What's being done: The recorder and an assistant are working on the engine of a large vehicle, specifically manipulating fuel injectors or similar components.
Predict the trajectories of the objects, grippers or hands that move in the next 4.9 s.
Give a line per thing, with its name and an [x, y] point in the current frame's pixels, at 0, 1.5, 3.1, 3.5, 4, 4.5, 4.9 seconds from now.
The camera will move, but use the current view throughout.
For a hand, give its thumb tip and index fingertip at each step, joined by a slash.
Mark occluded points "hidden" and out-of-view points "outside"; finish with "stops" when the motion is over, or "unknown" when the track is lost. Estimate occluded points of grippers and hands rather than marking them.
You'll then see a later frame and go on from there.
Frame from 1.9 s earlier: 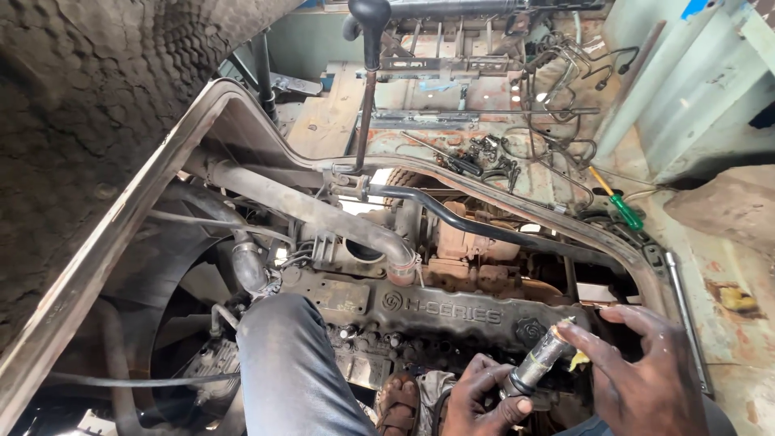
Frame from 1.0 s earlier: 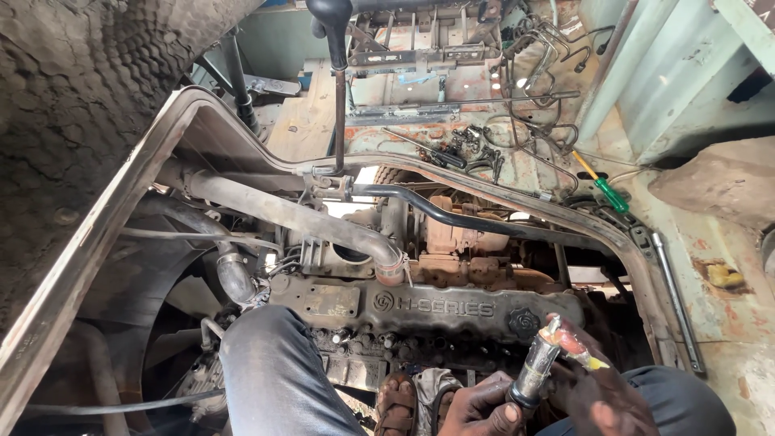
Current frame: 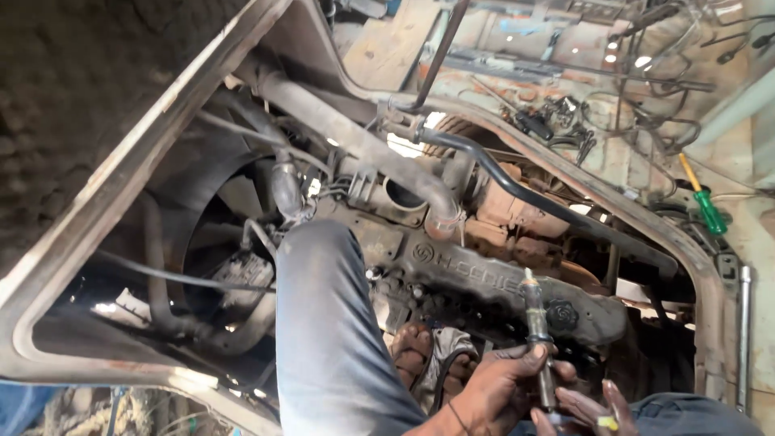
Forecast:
metal fuel injector: [540, 343] [533, 317] [470, 306] hidden hidden hidden [424, 301]
left hand: [539, 347]/[552, 354] [542, 340]/[549, 319] [553, 372]/[552, 365] [484, 297]/[487, 308] [472, 211]/[469, 221] [453, 251]/[445, 268] [446, 276]/[433, 299]
right hand: [589, 388]/[573, 392] [580, 340]/[606, 319] [476, 321]/[476, 284] [514, 250]/[552, 211] unknown

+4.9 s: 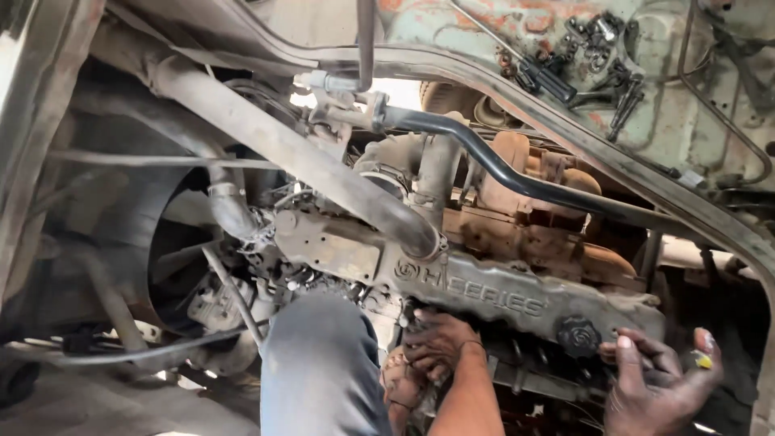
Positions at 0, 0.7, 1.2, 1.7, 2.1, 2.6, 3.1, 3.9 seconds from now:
metal fuel injector: [413, 319] [412, 311] [410, 319] [399, 326] hidden hidden hidden hidden
left hand: [431, 302]/[420, 324] [424, 299]/[408, 328] [439, 328]/[408, 334] [461, 343]/[458, 352] [443, 321]/[440, 332] [389, 298]/[392, 317] [360, 280]/[364, 290] [308, 284]/[309, 294]
right hand: [631, 343]/[707, 343] [611, 323]/[666, 313] [697, 420]/[771, 406] outside [700, 411]/[769, 412] [716, 406]/outside [669, 347]/[655, 337] [663, 333]/[652, 324]

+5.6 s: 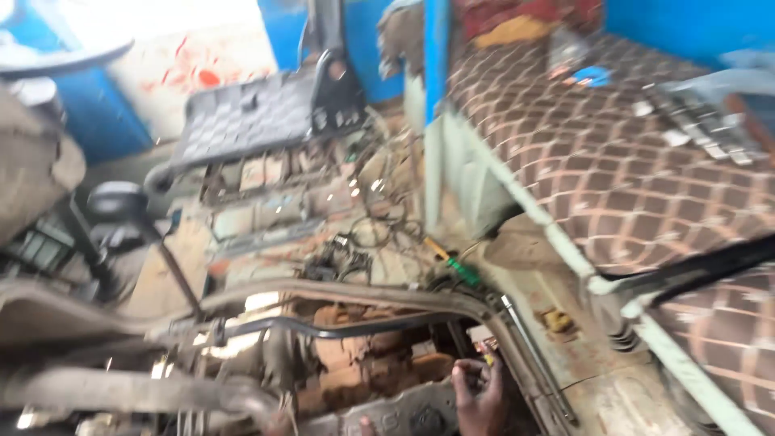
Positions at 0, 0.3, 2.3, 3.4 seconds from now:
metal fuel injector: [685, 128] [685, 128] [632, 152] [604, 104]
right hand: [456, 369]/[480, 345] [472, 306]/[499, 285] [655, 162]/[742, 107] [641, 155]/[656, 145]

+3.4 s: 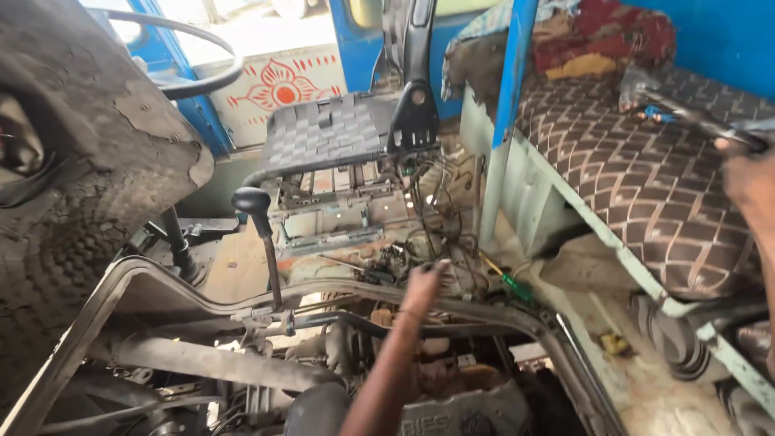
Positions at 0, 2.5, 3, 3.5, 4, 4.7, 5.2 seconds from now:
metal fuel injector: [702, 122] [433, 351] [423, 354] [426, 360] [440, 366] [447, 368] [454, 376]
left hand: [446, 259]/[447, 266] [409, 369]/[422, 387] [410, 378]/[412, 386] [417, 382]/[410, 382] [416, 378]/[427, 402] [436, 402]/[426, 383] [440, 409]/[426, 375]
right hand: [740, 174]/[758, 166] [484, 348]/[471, 355] [448, 377]/[458, 328] [450, 398]/[453, 339] [473, 419]/[473, 382] [470, 403]/[483, 353] [481, 382]/[480, 341]

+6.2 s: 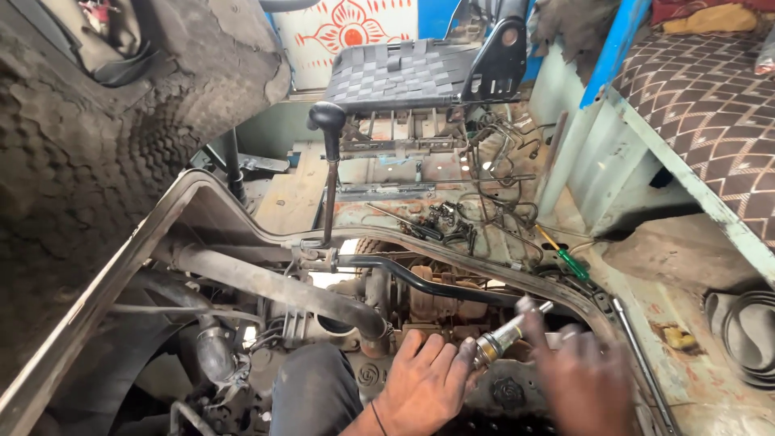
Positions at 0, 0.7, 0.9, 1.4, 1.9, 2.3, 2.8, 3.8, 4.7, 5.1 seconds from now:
metal fuel injector: [494, 343] [508, 348] [515, 355] [507, 345] [498, 340] [502, 342] [502, 349] [516, 343] [494, 344] [495, 343]
left hand: [473, 376]/[467, 338] [486, 382]/[476, 343] [496, 384]/[485, 359] [479, 345]/[487, 381] [472, 335]/[482, 383] [480, 342]/[480, 389] [475, 347]/[476, 390] [499, 373]/[482, 382] [452, 357]/[457, 336] [457, 363]/[453, 335]
right hand: [538, 358]/[520, 311] [499, 395]/[502, 324] [513, 404]/[517, 341] [523, 372]/[570, 331] [520, 364]/[549, 330] [505, 369]/[515, 327] [519, 356]/[529, 328] outside/[503, 370] [519, 426]/[546, 368] [505, 397]/[551, 338]

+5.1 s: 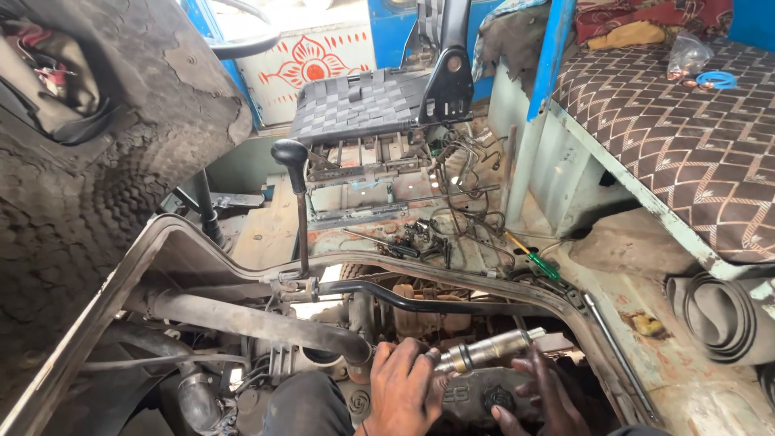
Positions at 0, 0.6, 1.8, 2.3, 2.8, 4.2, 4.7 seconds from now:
metal fuel injector: [477, 354] [477, 350] hidden hidden [463, 269] [496, 316] hidden
left hand: [443, 378]/[435, 350] [463, 373]/[438, 349] unknown
right hand: [497, 406]/[534, 340] [537, 406]/[534, 331] [745, 105]/[770, 75] [687, 134]/[698, 107] unknown

